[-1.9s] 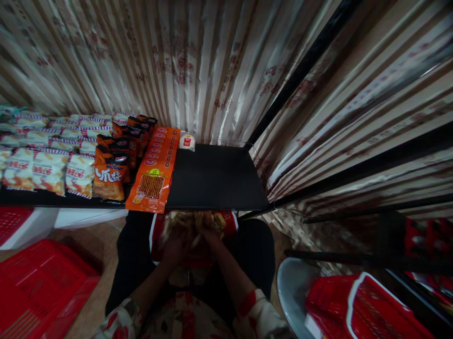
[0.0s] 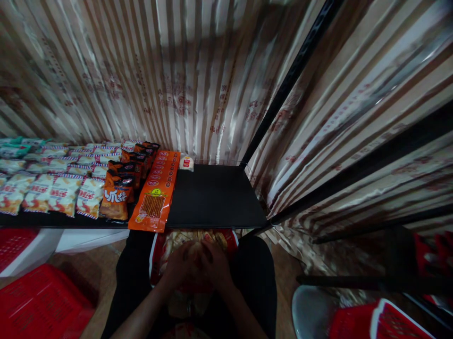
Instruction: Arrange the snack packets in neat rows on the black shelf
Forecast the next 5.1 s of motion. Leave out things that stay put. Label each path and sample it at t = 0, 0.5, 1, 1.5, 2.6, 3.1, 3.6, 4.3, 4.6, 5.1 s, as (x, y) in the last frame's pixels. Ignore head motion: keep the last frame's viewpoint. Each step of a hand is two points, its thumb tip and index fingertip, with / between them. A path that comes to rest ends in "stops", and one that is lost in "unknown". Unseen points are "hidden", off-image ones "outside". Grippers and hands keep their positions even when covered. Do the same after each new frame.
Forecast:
round white rice cracker packet with red label: (198, 251) (203, 241) (200, 229) (199, 217) (194, 192) (191, 179) (190, 171) (187, 165) stops
left hand: (194, 253)/(195, 243) (195, 242)/(195, 234) (189, 226)/(191, 224) (189, 216)/(189, 211) (187, 195)/(187, 188) (190, 185)/(190, 177) (191, 178)/(191, 172) (190, 173)/(189, 168) stops
right hand: (201, 252)/(200, 243) (209, 239)/(208, 236) (208, 228)/(208, 225) (205, 218)/(205, 215) (198, 194)/(198, 192) (196, 182)/(196, 180) (195, 174)/(194, 173) (193, 169)/(193, 167) stops

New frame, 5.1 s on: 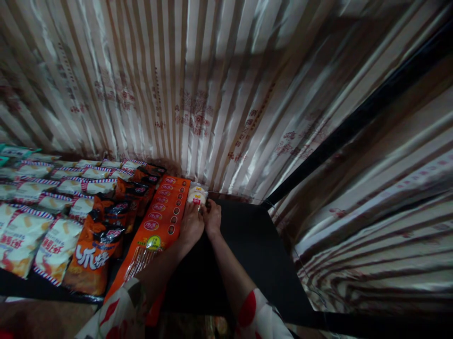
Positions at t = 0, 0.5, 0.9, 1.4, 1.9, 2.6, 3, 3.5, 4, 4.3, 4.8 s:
left hand: (198, 214)/(200, 205) (204, 239)/(207, 230) (205, 331)/(219, 322) outside outside outside outside outside outside outside outside
right hand: (204, 206)/(207, 200) (210, 234)/(208, 224) (214, 319)/(205, 301) outside outside outside unknown

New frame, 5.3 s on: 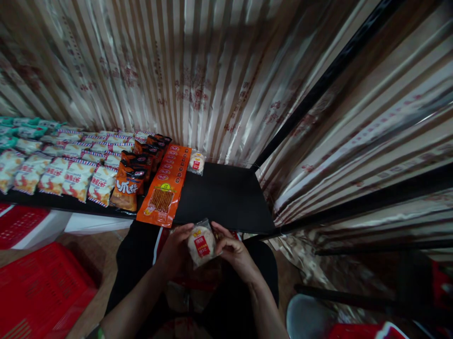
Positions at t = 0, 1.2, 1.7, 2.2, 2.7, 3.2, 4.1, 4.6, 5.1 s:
round white rice cracker packet with red label: (202, 244) (203, 228) (208, 216) (201, 199) (200, 186) (198, 178) (197, 170) stops
right hand: (215, 252)/(217, 254) (213, 228)/(212, 224) (216, 216)/(214, 213) (207, 200)/(208, 200) (205, 186)/(205, 187) (204, 178)/(203, 178) (204, 171)/(202, 171) (205, 172)/(203, 171) (206, 172)/(206, 171)

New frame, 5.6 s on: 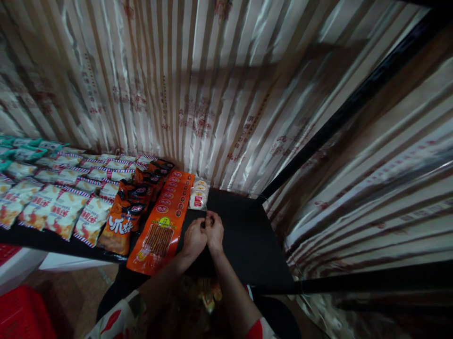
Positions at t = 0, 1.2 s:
left hand: (200, 230)/(205, 221) (168, 317)/(176, 292)
right hand: (209, 218)/(207, 214) (178, 309)/(168, 298)

